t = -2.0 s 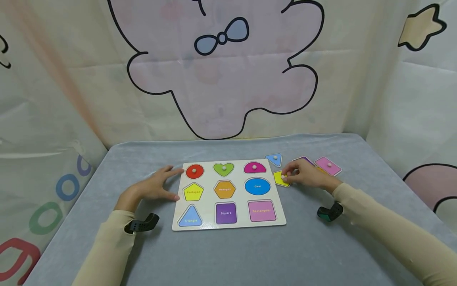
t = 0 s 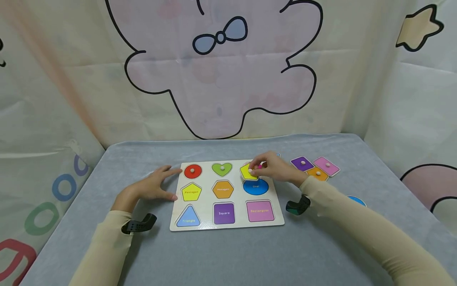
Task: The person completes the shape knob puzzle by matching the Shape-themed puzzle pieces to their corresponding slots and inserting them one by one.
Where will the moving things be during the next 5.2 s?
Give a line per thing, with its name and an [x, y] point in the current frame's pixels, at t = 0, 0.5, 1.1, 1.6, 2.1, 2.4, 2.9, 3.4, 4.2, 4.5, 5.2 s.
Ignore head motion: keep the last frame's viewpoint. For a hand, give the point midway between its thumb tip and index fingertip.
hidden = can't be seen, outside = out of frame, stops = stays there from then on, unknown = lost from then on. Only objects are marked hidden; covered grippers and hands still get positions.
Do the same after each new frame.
yellow pentagon puzzle piece: [249, 172] [240, 177] [228, 182] [216, 184] [205, 189] [196, 192] [190, 192] stops
right hand: [253, 172] [244, 177] [232, 182] [219, 185] [207, 190] [199, 193] [192, 194] [192, 193] [190, 194] [190, 189] [216, 177]

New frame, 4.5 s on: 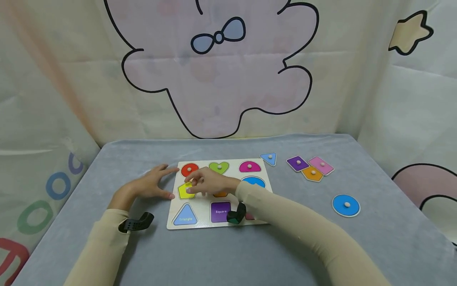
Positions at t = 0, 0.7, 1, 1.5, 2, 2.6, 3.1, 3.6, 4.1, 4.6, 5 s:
orange hexagon puzzle piece: [312, 174] [312, 174] [312, 174] [312, 174] [312, 174] [312, 174] [313, 174] [313, 173] [308, 173] [302, 172] [293, 174]
right hand: [188, 188] [213, 176] [233, 174] [260, 167] [293, 155] [314, 167] [318, 175] [317, 174] [312, 174] [306, 173] [297, 175]

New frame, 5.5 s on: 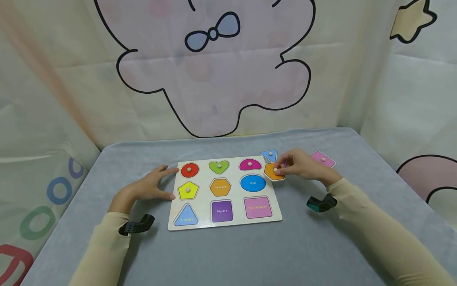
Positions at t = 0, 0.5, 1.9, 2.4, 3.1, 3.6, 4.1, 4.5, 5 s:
orange hexagon puzzle piece: [274, 172] [258, 173] [220, 186] stops
right hand: [279, 172] [263, 173] [223, 186] [222, 188] [222, 188] [222, 188] [223, 189] [225, 184] [240, 178]

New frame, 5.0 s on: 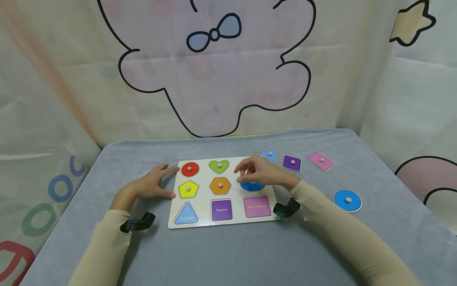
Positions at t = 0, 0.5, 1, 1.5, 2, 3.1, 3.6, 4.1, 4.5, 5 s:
blue oval puzzle piece: [347, 201] [347, 201] [347, 201] [347, 201] [347, 202] [344, 198] [337, 194] [329, 189] [317, 187] [314, 185]
right hand: [239, 178] [267, 175] [301, 179] [332, 186] [352, 196] [352, 198] [344, 194] [336, 189] [325, 187] [322, 185]

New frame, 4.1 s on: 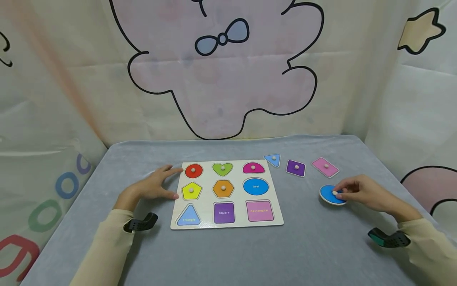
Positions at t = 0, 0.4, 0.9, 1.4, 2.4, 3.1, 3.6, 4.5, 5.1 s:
blue oval puzzle piece: [333, 195] [321, 192] [318, 190] [312, 186] [275, 171] [269, 170] [266, 173] [256, 179] [255, 184]
right hand: [340, 195] [329, 193] [326, 191] [319, 186] [281, 172] [274, 170] [271, 174] [261, 180] [258, 184]

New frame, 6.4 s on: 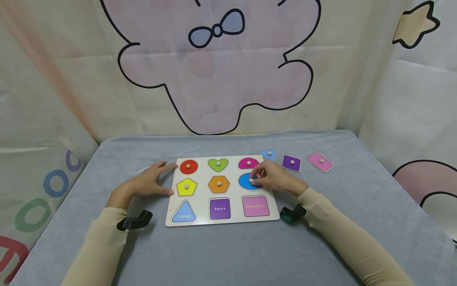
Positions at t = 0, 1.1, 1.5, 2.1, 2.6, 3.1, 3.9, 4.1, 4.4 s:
light blue triangle puzzle piece: [269, 155] [269, 155] [269, 155] [269, 155] [268, 155] [269, 155] [258, 155] [254, 160] [249, 163]
right hand: [254, 183] [271, 157] [273, 156] [272, 150] [273, 156] [275, 154] [264, 154] [260, 157] [255, 161]

